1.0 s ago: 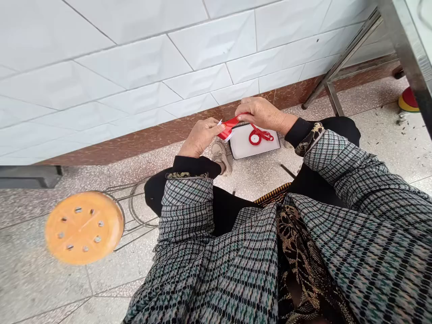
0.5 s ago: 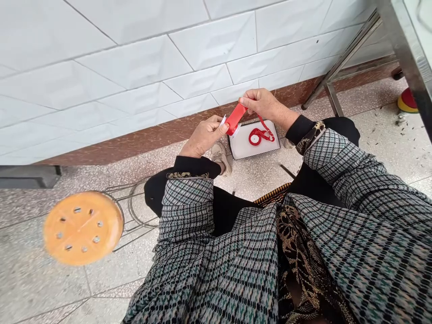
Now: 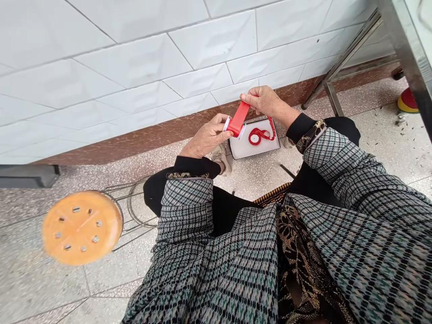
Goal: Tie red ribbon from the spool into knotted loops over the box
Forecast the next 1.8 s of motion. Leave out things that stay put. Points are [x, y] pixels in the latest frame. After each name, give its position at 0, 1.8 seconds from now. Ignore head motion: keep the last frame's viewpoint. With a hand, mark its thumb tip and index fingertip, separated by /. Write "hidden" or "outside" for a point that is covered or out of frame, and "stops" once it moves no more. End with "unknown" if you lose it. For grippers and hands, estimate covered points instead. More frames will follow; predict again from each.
white spool wound with red ribbon: [234, 128] [232, 103]
loose red ribbon strand: [271, 127] [243, 135]
left hand: [236, 134]/[239, 135] [233, 103]/[238, 109]
right hand: [236, 95]/[250, 105] [324, 221]/[331, 229]

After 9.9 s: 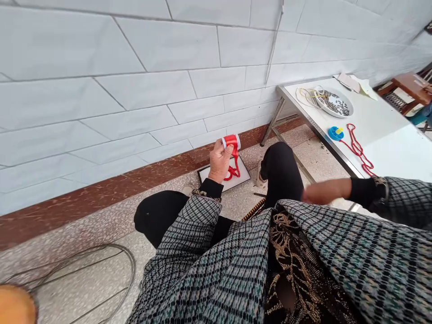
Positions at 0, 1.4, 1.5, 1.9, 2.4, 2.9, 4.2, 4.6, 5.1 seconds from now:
white spool wound with red ribbon: [231, 142] [196, 122] [192, 121] [193, 123] [207, 133] [211, 143] [210, 159] [210, 160] [215, 169]
loose red ribbon strand: [235, 167] [219, 148] [217, 149] [217, 147] [223, 144] [226, 148] [224, 164] stops
left hand: [231, 142]/[233, 144] [201, 125]/[202, 125] [197, 124]/[198, 124] [197, 126]/[197, 126] [210, 141]/[210, 136] [216, 147]/[213, 148] [213, 155]/[211, 165] [213, 156]/[210, 166] [219, 166]/[218, 174]
right hand: [287, 178]/[291, 183] [216, 146]/[213, 144] [215, 148]/[213, 146] [208, 143]/[208, 147] [218, 136]/[216, 141] [225, 140]/[223, 136] [214, 144]/[220, 145] [214, 154]/[214, 151] [223, 168]/[216, 173]

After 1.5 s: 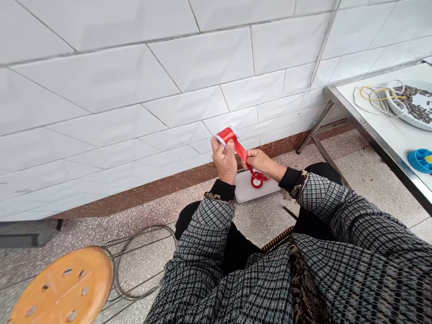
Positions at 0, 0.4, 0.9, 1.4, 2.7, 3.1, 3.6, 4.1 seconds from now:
white spool wound with red ribbon: [227, 136] [227, 137] [240, 148] [244, 156] [241, 177] [240, 179] [245, 191] [245, 182]
loose red ribbon strand: [249, 166] [249, 165] [255, 167] [259, 166] [255, 182] [255, 184] [253, 187] [251, 190]
left hand: [231, 140]/[233, 137] [230, 142]/[232, 139] [242, 159]/[244, 149] [248, 163]/[246, 161] [244, 174]/[241, 183] [244, 176]/[240, 185] [248, 194]/[247, 197] [246, 180]/[245, 183]
right hand: [247, 163]/[245, 163] [239, 164]/[239, 167] [249, 158]/[247, 162] [259, 157]/[256, 153] [247, 159]/[253, 160] [245, 173]/[246, 168] [252, 192]/[245, 192] [246, 182]/[252, 183]

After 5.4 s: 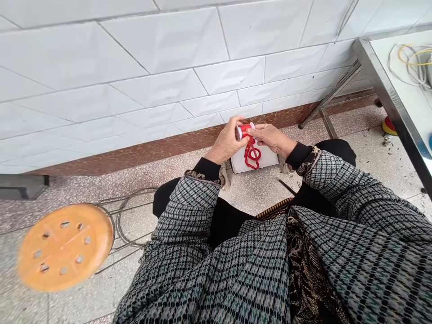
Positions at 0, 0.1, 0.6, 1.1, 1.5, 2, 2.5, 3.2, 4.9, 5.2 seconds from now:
white spool wound with red ribbon: [245, 131] [248, 125] [255, 120] [256, 121] [254, 133] [259, 147] [266, 153] [257, 136] [266, 94] [253, 113]
loose red ribbon strand: [249, 153] [249, 151] [249, 151] [251, 153] [251, 154] [250, 154] [249, 156] [252, 155] [267, 143] [258, 146]
left hand: [247, 139]/[244, 121] [249, 133]/[244, 117] [256, 134]/[255, 136] [258, 143]/[256, 146] [249, 140]/[248, 142] [252, 139]/[256, 139] [251, 148]/[244, 151] [249, 142]/[254, 143] unknown
right hand: [241, 130]/[247, 134] [243, 125]/[249, 130] [250, 112]/[260, 121] [252, 111]/[256, 119] [249, 125]/[261, 130] [255, 147]/[263, 147] [265, 154]/[269, 157] [254, 134]/[260, 137] [264, 96]/[259, 105] [248, 119]/[248, 123]

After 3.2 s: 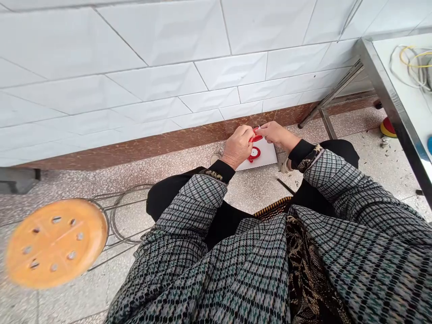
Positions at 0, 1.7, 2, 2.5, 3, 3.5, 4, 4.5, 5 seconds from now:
white spool wound with red ribbon: [257, 134] [268, 91] [254, 109] [254, 108] [255, 113] [256, 118] [261, 135] [262, 141] [261, 134]
loose red ribbon strand: [252, 153] [267, 141] [258, 144] [259, 146] [259, 147] [256, 152] [256, 156] stops
right hand: [254, 132]/[260, 135] [265, 92]/[260, 102] [249, 115]/[249, 120] [249, 110]/[250, 117] unknown

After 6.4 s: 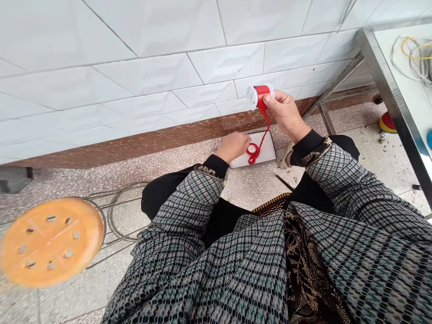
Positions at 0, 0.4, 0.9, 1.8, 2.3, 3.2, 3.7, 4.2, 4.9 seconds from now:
white spool wound with red ribbon: [261, 95] [251, 108] [254, 106] [256, 109] [255, 115] [257, 120] [257, 133] [259, 137] [256, 138]
loose red ribbon strand: [264, 137] [258, 141] [261, 141] [259, 143] [259, 146] [258, 150] [259, 153] [260, 151] [261, 150]
left hand: [252, 147]/[251, 149] [260, 128]/[265, 116] [258, 124]/[254, 125] [261, 133]/[262, 137] [263, 136]/[263, 138] [256, 134]/[255, 137] [246, 126]/[251, 128] [244, 126]/[249, 127] [249, 130]/[254, 135]
right hand: [258, 91]/[256, 100] [247, 110]/[250, 117] [250, 105]/[257, 116] [252, 106]/[259, 116] [249, 104]/[259, 116] [252, 111]/[258, 118] [250, 134]/[261, 132] [254, 139]/[263, 140] [256, 133]/[261, 133]

